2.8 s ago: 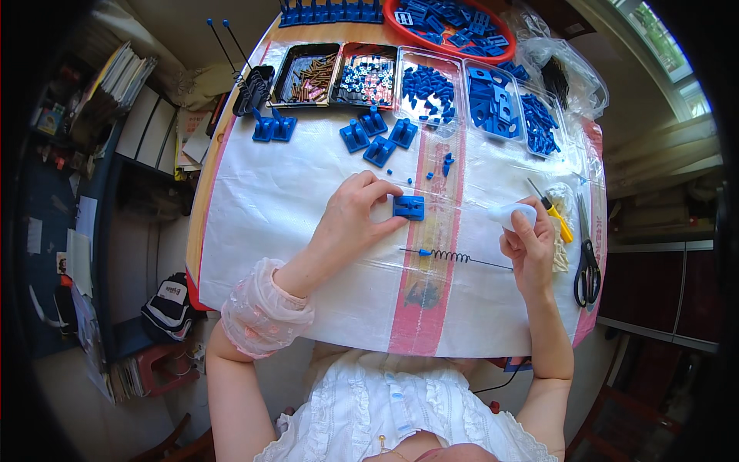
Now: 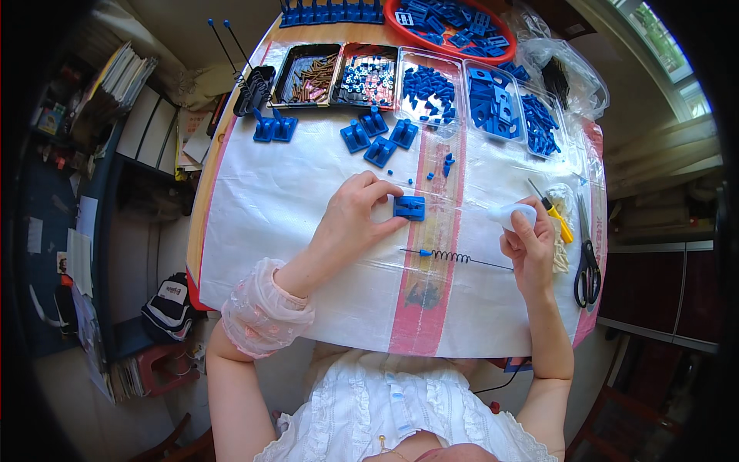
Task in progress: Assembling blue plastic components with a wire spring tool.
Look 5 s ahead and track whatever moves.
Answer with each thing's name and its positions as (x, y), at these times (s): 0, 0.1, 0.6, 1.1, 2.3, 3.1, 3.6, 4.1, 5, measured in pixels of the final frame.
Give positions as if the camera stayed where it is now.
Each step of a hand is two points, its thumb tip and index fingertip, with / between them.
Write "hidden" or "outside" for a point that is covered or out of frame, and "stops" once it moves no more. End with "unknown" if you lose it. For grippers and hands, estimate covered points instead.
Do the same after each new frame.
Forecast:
white glue bottle: (515, 216) (515, 216) (515, 216) (516, 216) (524, 177) (510, 174) (514, 177) stops
right hand: (514, 210)/(517, 215) (516, 210)/(518, 214) (516, 210)/(516, 212) (518, 209)/(517, 211) (512, 181)/(519, 169) (500, 180)/(510, 170) (503, 184)/(514, 169) (508, 185)/(519, 169) (531, 220)/(540, 208)

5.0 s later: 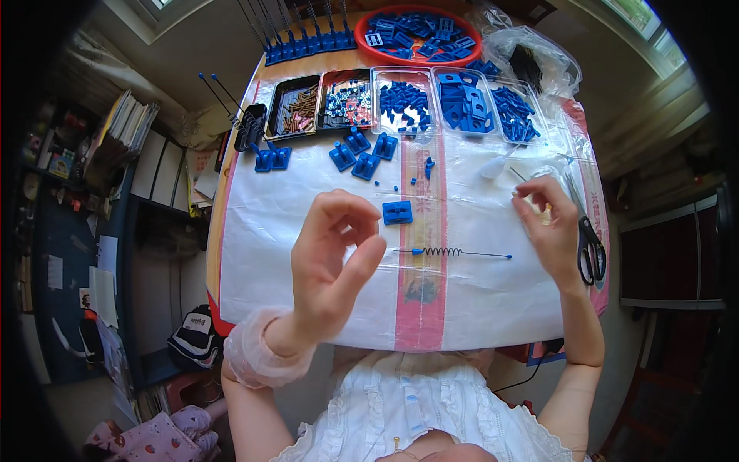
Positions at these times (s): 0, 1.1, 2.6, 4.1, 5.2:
black coiled wire with blue tips: (442, 252) (465, 232) (449, 162) hidden (424, 176)
left hand: (379, 247)/(370, 217) (421, 245)/(428, 233) (396, 225)/(394, 194) (399, 225)/(401, 200) unknown
right hand: (515, 204)/(521, 191) (477, 254)/(472, 244) (430, 181)/(429, 172) unknown

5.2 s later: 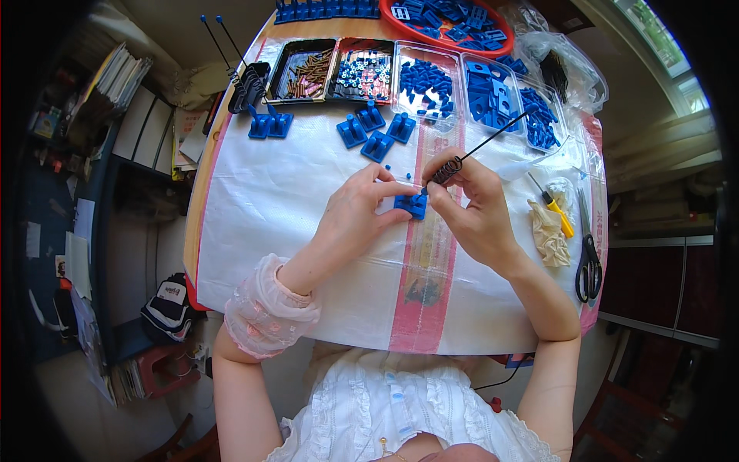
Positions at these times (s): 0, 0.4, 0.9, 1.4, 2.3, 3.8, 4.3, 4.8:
black coiled wire with blue tips: (447, 170) (444, 171) (438, 179) (432, 179) (441, 174) stops

